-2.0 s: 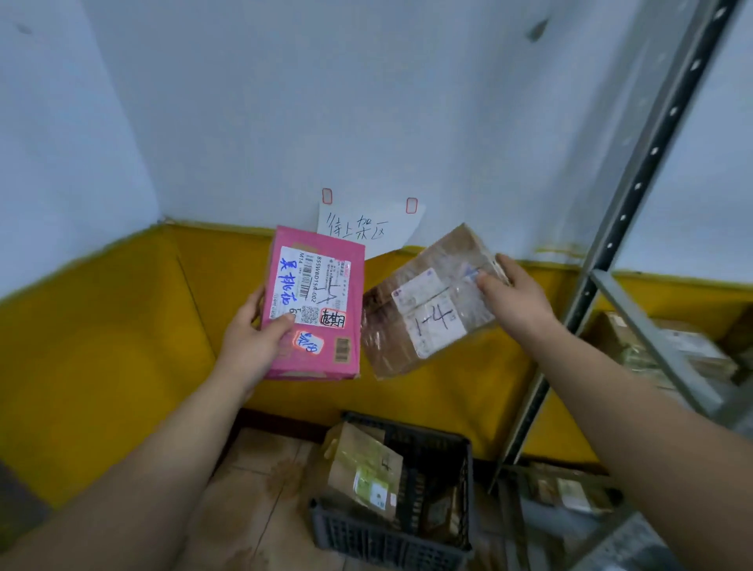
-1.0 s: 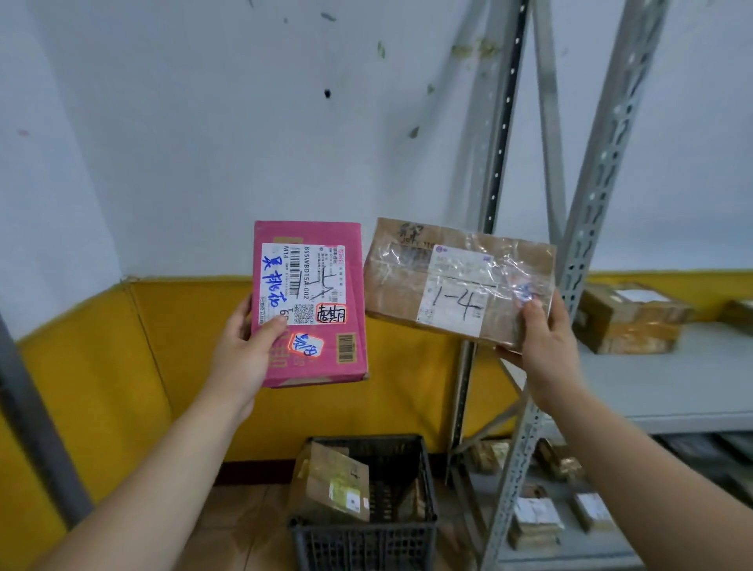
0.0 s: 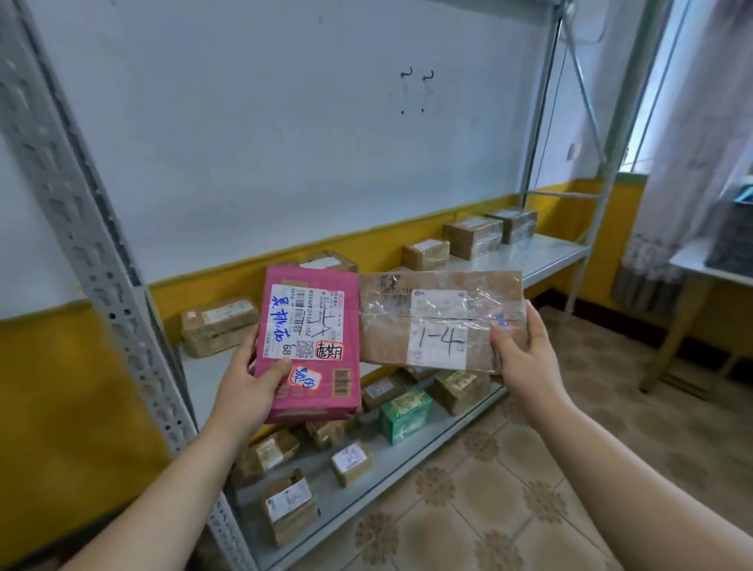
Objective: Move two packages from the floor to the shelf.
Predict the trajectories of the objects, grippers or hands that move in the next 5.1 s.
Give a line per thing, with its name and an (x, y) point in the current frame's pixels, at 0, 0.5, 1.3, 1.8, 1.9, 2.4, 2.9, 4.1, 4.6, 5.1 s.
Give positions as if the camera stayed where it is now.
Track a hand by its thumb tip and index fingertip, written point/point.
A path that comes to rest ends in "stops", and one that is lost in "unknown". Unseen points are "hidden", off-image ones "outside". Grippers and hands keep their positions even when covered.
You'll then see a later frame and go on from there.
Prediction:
pink box with white label: (309, 343) (332, 301) (327, 333) (334, 330) (345, 326) (371, 309) (373, 304) (473, 262) (487, 267) (478, 261)
brown clear-taped box marked 1-4: (442, 320) (415, 292) (391, 311) (403, 299) (403, 296) (392, 282) (380, 276) (368, 279) stops
left hand: (291, 356)/(268, 321) (322, 306)/(305, 288) (322, 329)/(305, 320) (350, 322)/(323, 317) (361, 319)/(334, 314) (386, 301)/(357, 302) (388, 296)/(357, 302) (459, 266)/(442, 263) (457, 294)/(436, 291) (454, 297)/(433, 293)
right hand: (490, 325)/(516, 299) (445, 283)/(461, 269) (407, 290)/(413, 275) (399, 293)/(397, 285) (400, 290)/(398, 282) (392, 274)/(388, 269) (379, 268)/(376, 263) (481, 261)/(490, 248) (491, 260)/(494, 250) (478, 264)/(473, 258)

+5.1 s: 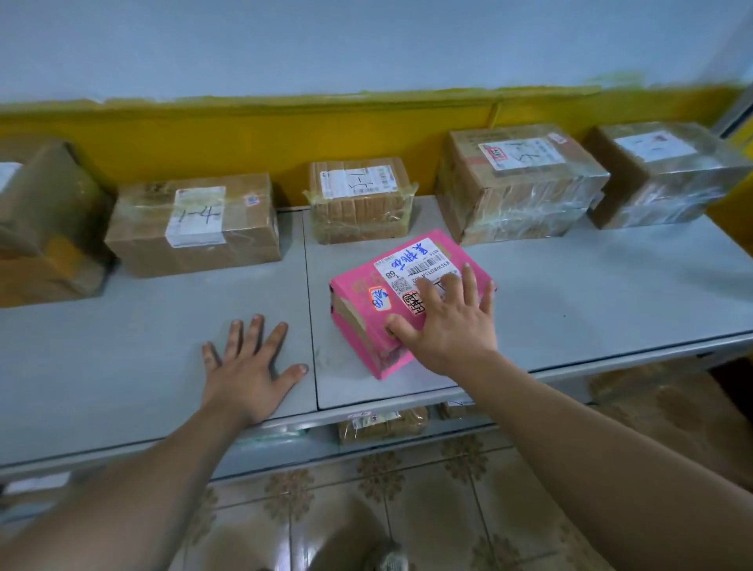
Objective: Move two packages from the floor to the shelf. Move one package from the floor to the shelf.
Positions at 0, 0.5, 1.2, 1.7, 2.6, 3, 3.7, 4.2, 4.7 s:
pink box with white label: (409, 299) (402, 290) (395, 295) (392, 306) hidden hidden hidden hidden hidden
left hand: (303, 360)/(281, 318) (302, 360)/(281, 318) (302, 360)/(281, 317) (281, 362)/(264, 319) unknown
right hand: (388, 314)/(415, 274) (360, 289)/(388, 254) (348, 303)/(383, 258) (346, 298)/(382, 255) unknown

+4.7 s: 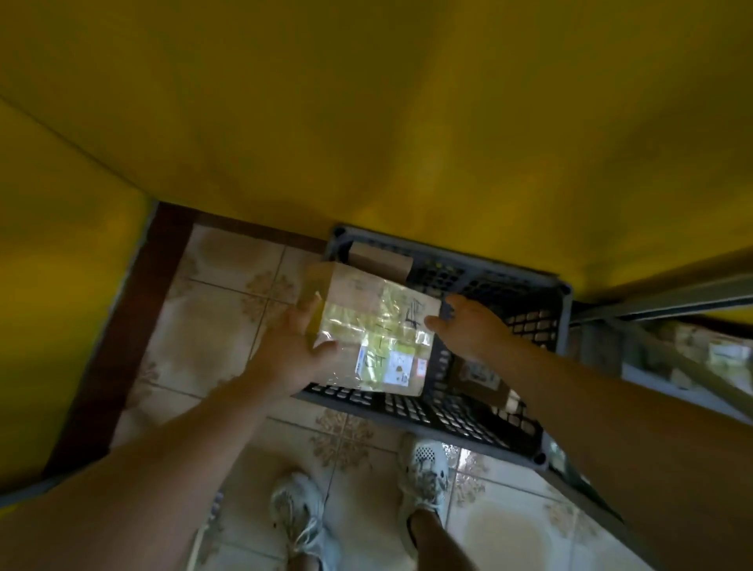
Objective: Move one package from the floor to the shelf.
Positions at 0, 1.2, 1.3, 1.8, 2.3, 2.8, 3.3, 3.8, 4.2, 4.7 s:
large yellow-taped box marked 1-5: (371, 330) (435, 333) (508, 438) hidden hidden hidden hidden hidden hidden hidden

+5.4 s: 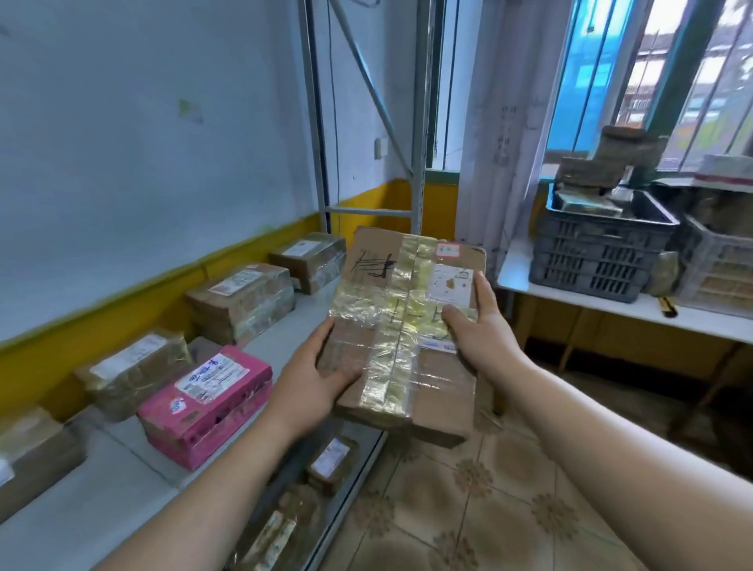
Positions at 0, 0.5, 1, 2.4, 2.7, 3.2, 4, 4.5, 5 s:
pink box with white label: (206, 400) (206, 400) (206, 400) (206, 400) (211, 399) (212, 400) (215, 398) (226, 408) (228, 402)
large yellow-taped box marked 1-5: (404, 332) (366, 301) (336, 322) (312, 325) (306, 326) (296, 324) (307, 329) stops
left hand: (359, 361)/(332, 310) (335, 303)/(319, 278) (322, 319)/(301, 306) (290, 327)/(261, 327) (232, 372)/(191, 378) (236, 379)/(194, 387) (249, 391)/(194, 394) (247, 418)/(202, 402) (255, 387)/(206, 391)
right hand: (449, 303)/(480, 266) (392, 272)/(412, 253) (355, 292)/(363, 277) (325, 308)/(309, 295) (305, 317)/(291, 303) (290, 318)/(278, 302) (302, 323)/(289, 307) stops

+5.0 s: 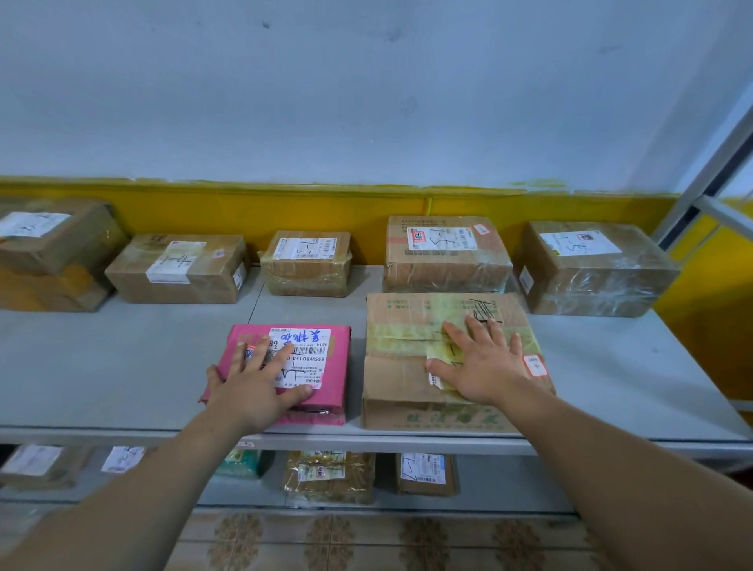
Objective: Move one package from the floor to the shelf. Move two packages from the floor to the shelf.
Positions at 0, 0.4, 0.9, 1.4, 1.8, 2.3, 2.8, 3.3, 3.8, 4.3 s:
left hand: (312, 382)/(288, 338) (314, 379)/(290, 335) (312, 387)/(281, 345) (96, 445)/(62, 370) outside outside outside outside outside outside
right hand: (427, 357)/(446, 316) (438, 358)/(457, 319) (437, 351)/(453, 313) (152, 347)/(192, 289) outside outside outside outside outside outside

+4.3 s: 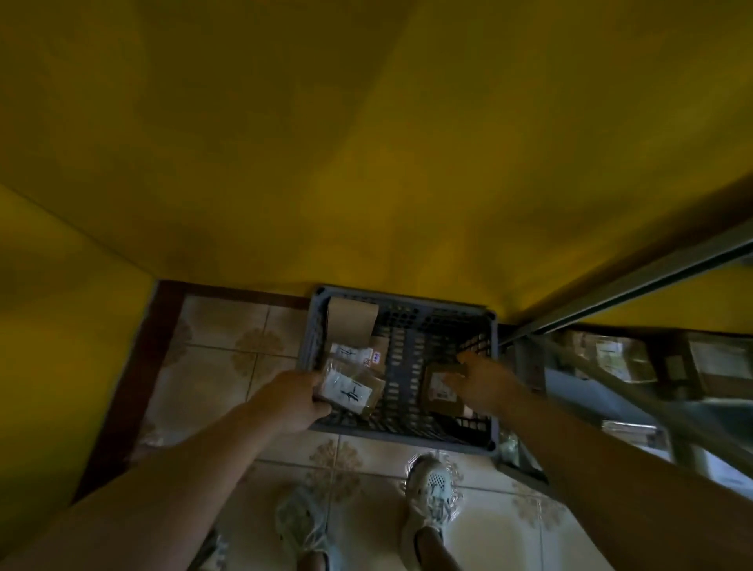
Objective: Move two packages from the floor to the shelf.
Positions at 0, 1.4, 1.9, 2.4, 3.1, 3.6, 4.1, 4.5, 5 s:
small taped box with bold 1-4 label: (349, 389) (349, 400) (367, 369) (357, 325) hidden hidden hidden hidden outside
flat brown box with barcode label and red stickers: (447, 390) (436, 394) (434, 369) (499, 335) hidden hidden hidden hidden hidden
left hand: (333, 406)/(329, 390) (350, 398)/(351, 371) (353, 357)/(348, 356) (324, 342)/(299, 306) unknown
right hand: (442, 372)/(456, 357) (436, 386)/(436, 373) (445, 378)/(459, 355) (516, 362)/(552, 309) unknown

